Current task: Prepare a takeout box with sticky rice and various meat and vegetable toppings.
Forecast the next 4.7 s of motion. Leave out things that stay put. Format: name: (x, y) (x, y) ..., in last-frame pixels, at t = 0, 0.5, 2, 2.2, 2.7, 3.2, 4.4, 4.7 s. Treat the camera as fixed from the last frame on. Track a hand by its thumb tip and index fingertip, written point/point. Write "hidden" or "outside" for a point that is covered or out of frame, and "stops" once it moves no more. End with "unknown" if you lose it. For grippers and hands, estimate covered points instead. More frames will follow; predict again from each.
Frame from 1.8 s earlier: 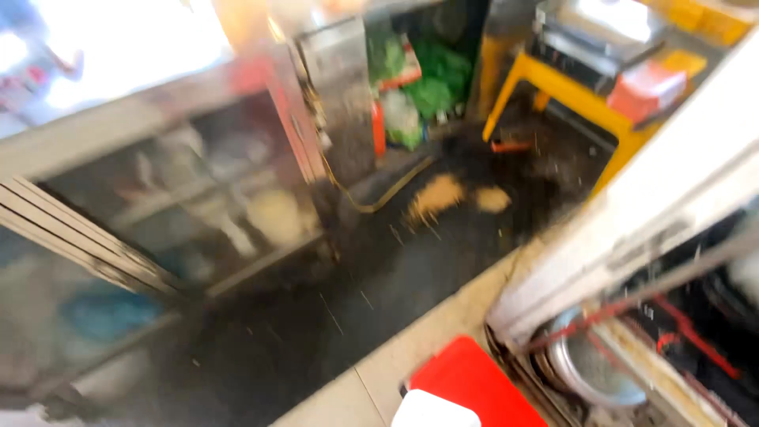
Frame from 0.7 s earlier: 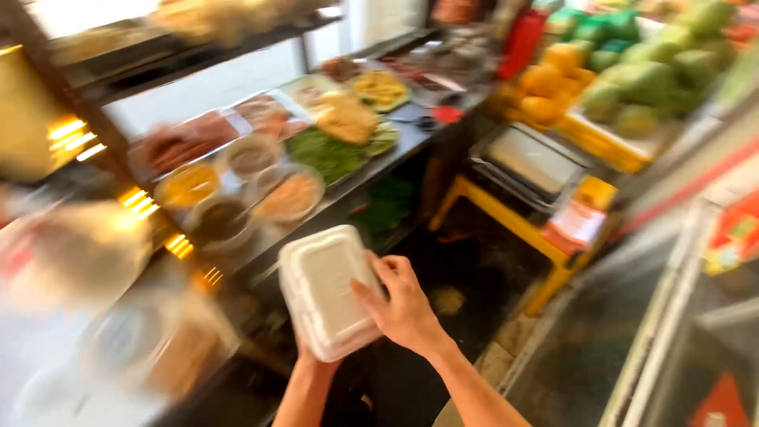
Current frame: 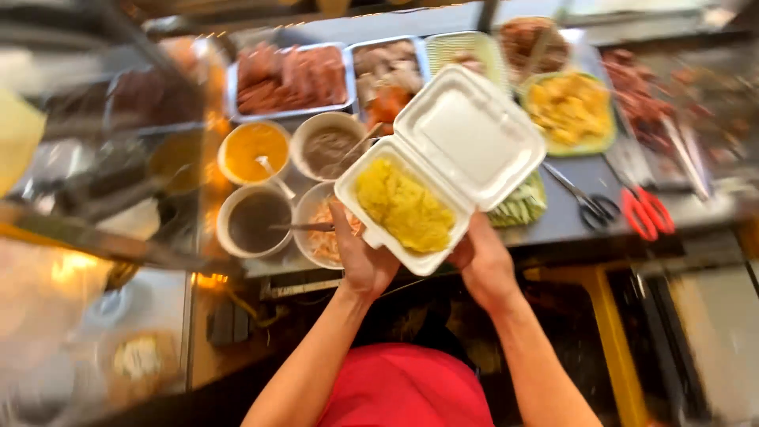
white foam takeout box: (439, 170) (290, 204) (249, 203) (246, 202) (258, 153) (250, 145) (239, 159) (269, 167)
metal pate spoon: (357, 147) (357, 147) (348, 172) (356, 166) (344, 170) (360, 145) (385, 128) (361, 152)
left hand: (325, 204)/(371, 177) (266, 255)/(293, 229) (229, 247)/(256, 220) (232, 247)/(255, 221) (238, 204)/(259, 173) (227, 206)/(253, 171) (214, 213)/(243, 182) (227, 221)/(262, 194)
right hand: (469, 219)/(445, 201) (382, 127)/(384, 119) (356, 164)/(352, 166) (369, 153)/(362, 160) (358, 181)/(350, 177) (379, 150)/(370, 147) (384, 126)/(380, 130) (351, 147)/(353, 143)

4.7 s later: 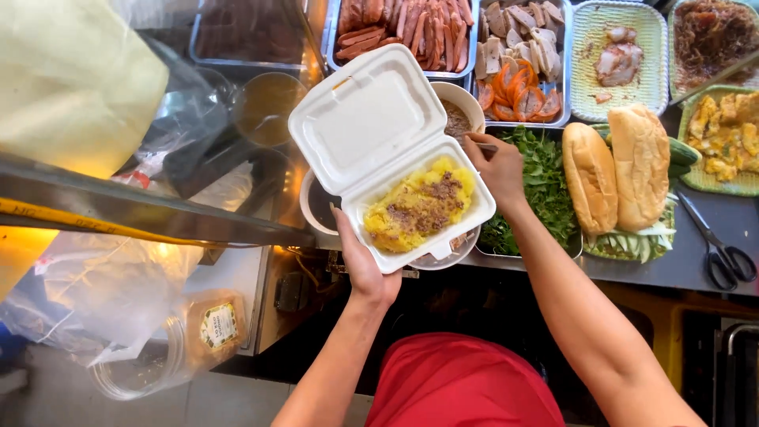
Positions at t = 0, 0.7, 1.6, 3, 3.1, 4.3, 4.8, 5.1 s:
white foam takeout box: (393, 160) outside outside outside outside (750, 226) (739, 218) (755, 215)
black-handled scissors: (716, 246) (735, 258) outside outside outside outside outside outside
cucumber strips: hidden hidden (671, 236) outside outside outside outside outside
left hand: (335, 213)/(371, 184) (697, 253)/(719, 243) (669, 240)/(666, 235) outside outside (719, 246)/(690, 254) (711, 227)/(692, 217) (737, 231)/(734, 226)
right hand: (475, 140)/(474, 133) outside outside outside outside outside outside outside

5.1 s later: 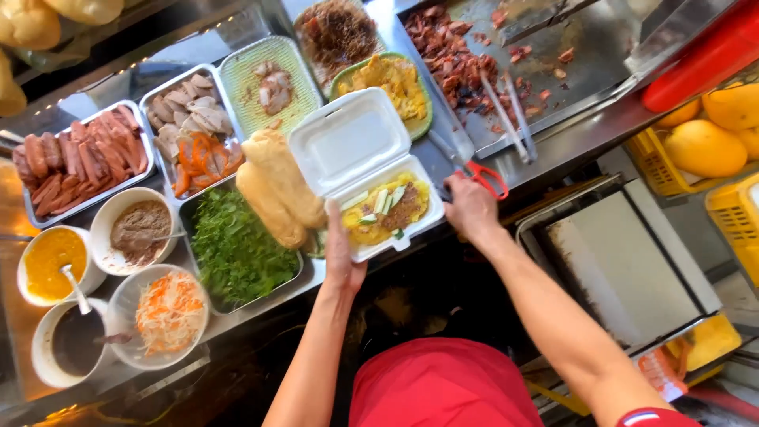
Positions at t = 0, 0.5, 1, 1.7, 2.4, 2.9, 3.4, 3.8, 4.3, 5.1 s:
white foam takeout box: (366, 176) (427, 164) (435, 169) (432, 192) (428, 190) (465, 160) (428, 126) (406, 148) (155, 413) outside
black-handled scissors: (451, 160) hidden hidden hidden hidden hidden hidden hidden (416, 194) (416, 194)
cucumber strips: (384, 202) (467, 187) (464, 191) (443, 227) (434, 224) (471, 195) (467, 150) (442, 174) outside outside
red squeeze bottle: (704, 62) (755, 44) (672, 107) (474, 274) (540, 230) (655, 143) (701, 63) (663, 89) hidden hidden
metal tongs: (510, 116) (510, 116) (510, 116) (510, 116) (510, 116) (510, 116) (510, 116) (502, 112) (360, 183) (101, 352)
left hand: (328, 207)/(353, 194) (399, 192)/(417, 175) (402, 197)/(428, 183) (387, 230)/(413, 214) (380, 222)/(413, 206) (417, 189)/(452, 178) (406, 156)/(431, 137) (378, 198)/(400, 169) outside/(172, 419) outside
right hand: (438, 201)/(448, 183) (740, 61)/(674, 75) (719, 105)/(671, 94) (504, 257)/(543, 210) (575, 222)/(620, 177) (680, 138)/(679, 120) (693, 76)/(631, 97) (542, 110)/(546, 110) (384, 196)/(383, 176) (116, 369)/(104, 343)

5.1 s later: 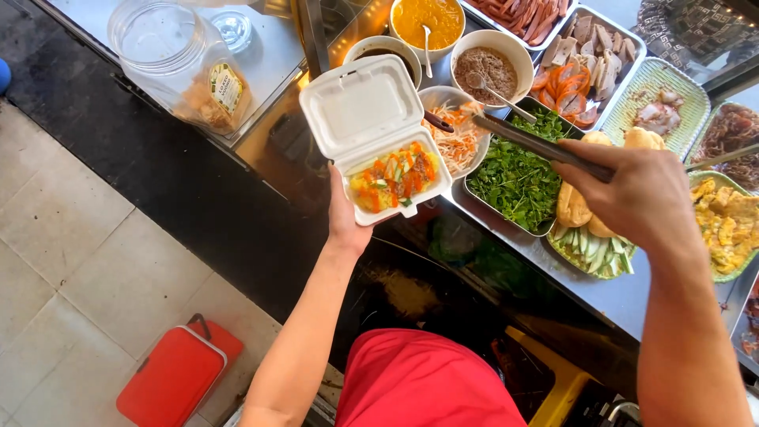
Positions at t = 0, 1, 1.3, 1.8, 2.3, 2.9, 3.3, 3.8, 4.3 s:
white foam takeout box: (375, 141) (424, 131) (448, 127) (409, 122) (419, 119) (552, 79) (542, 65) (508, 31) (457, 25)
metal tongs: (541, 145) (569, 202) (578, 212) (619, 157) (497, 197) (722, 122) (655, 90) (597, 92) (568, 28)
bunch of shredded carrot and radish: (466, 119) (441, 166) (464, 169) (425, 162) (435, 161) (563, 113) (549, 101) (532, 63) (477, 59)
pale pork roll slice: hidden hidden hidden hidden hidden hidden (645, 56) (530, 47) (447, 66)
left hand: (332, 167)/(365, 153) (366, 157)/(405, 147) (389, 150)/(426, 142) (354, 151)/(390, 140) (363, 149)/(396, 136) (502, 91)/(532, 85) (503, 82)/(525, 77) (459, 46)/(488, 44) (407, 36)/(437, 38)
right hand: (561, 172)/(568, 147) (586, 237)/(594, 201) (606, 247)/(609, 206) (623, 208)/(639, 174) (529, 225)/(538, 191) (727, 146)/(745, 133) (663, 108)/(669, 102) (662, 103)/(644, 90) (577, 37)/(589, 32)

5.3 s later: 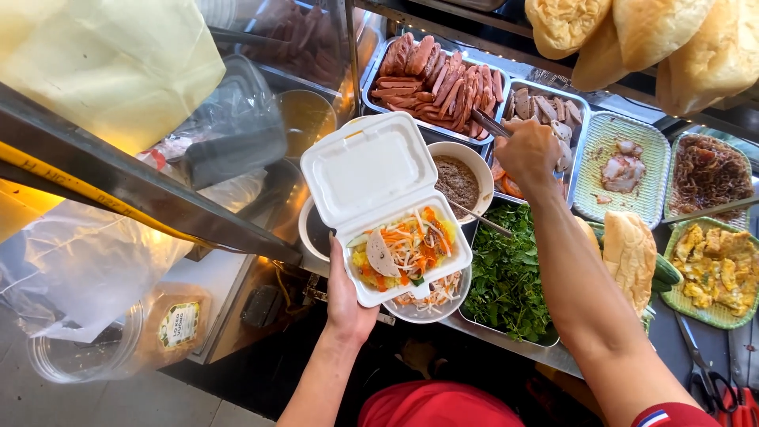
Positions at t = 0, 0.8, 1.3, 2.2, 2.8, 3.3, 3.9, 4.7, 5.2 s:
white foam takeout box: (385, 210) (392, 211) (393, 209) (396, 207) (408, 203) (484, 227) (618, 292) (598, 291) (582, 284)
black-handled scissors: (703, 370) (703, 370) (703, 370) (703, 370) (703, 370) (703, 370) (703, 370) outside (707, 380)
metal tongs: (492, 123) (499, 116) (495, 97) (489, 113) (559, 205) (610, 282) outside outside outside
bunch of shredded carrot and radish: (409, 242) (412, 243) (414, 242) (416, 238) (425, 239) (492, 266) (631, 323) (626, 313) (615, 310)
pale pork roll slice: (381, 255) (384, 254) (386, 252) (389, 249) (397, 241) hidden hidden hidden (595, 339)
pink sausage strips: hidden hidden (473, 83) (471, 94) (454, 196) (487, 294) (618, 345) (627, 334) (610, 329)
right hand: (501, 144)/(509, 132) (506, 130)/(513, 116) (501, 117)/(508, 101) (498, 136)/(505, 122) (590, 212)/(575, 179) (662, 325)/(632, 284) outside outside outside

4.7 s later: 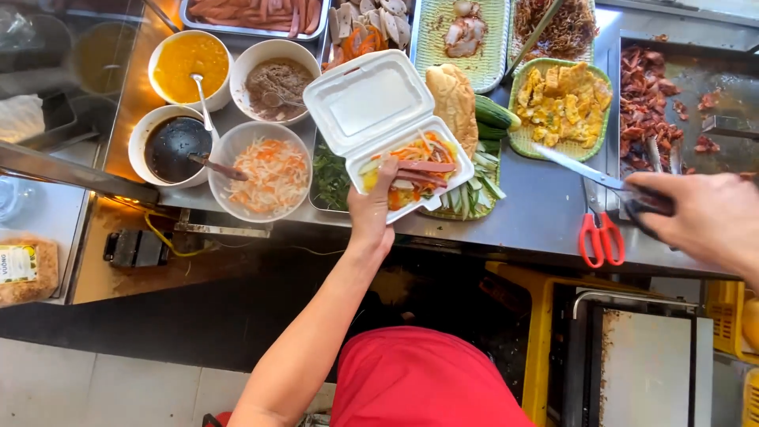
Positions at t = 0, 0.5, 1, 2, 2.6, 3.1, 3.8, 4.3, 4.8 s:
white foam takeout box: (387, 138) (368, 134) (342, 140) (396, 120) (506, 122) (563, 136) (591, 112) (632, 103) (615, 94)
black-handled scissors: (617, 186) (438, 174) (435, 155) (592, 144) (555, 220) stops
metal tongs: (664, 157) (664, 157) (664, 157) (664, 157) (676, 183) (649, 82) (717, 84) outside (756, 165)
bunch of shredded carrot and radish: (417, 153) (400, 150) (369, 151) (428, 142) (528, 154) (575, 166) (601, 142) (640, 131) (622, 123)
pale pork roll slice: hidden (391, 184) (360, 185) (398, 173) (489, 176) (540, 183) (566, 153) (604, 146) (590, 140)
pink sausage strips: (423, 173) (400, 170) (378, 177) (422, 170) (508, 176) (560, 186) (584, 156) (624, 148) (606, 139)
grilled meat pieces: hidden hidden hidden hidden hidden (653, 57) (700, 42) (708, 115) (644, 124)
left hand: (391, 164)/(384, 152) (375, 164)/(372, 151) (345, 164)/(349, 154) (382, 152)/(390, 149) (459, 140)/(485, 134) (512, 145)/(531, 145) (540, 115)/(562, 127) (580, 107)/(601, 119) (561, 106)/(587, 116)
right hand: (626, 223)/(622, 196) (471, 199)/(487, 193) (455, 169)/(472, 167) (601, 179)/(625, 160) (670, 209)/(699, 201) (669, 104)/(681, 92) (742, 102)/(753, 83) outside outside

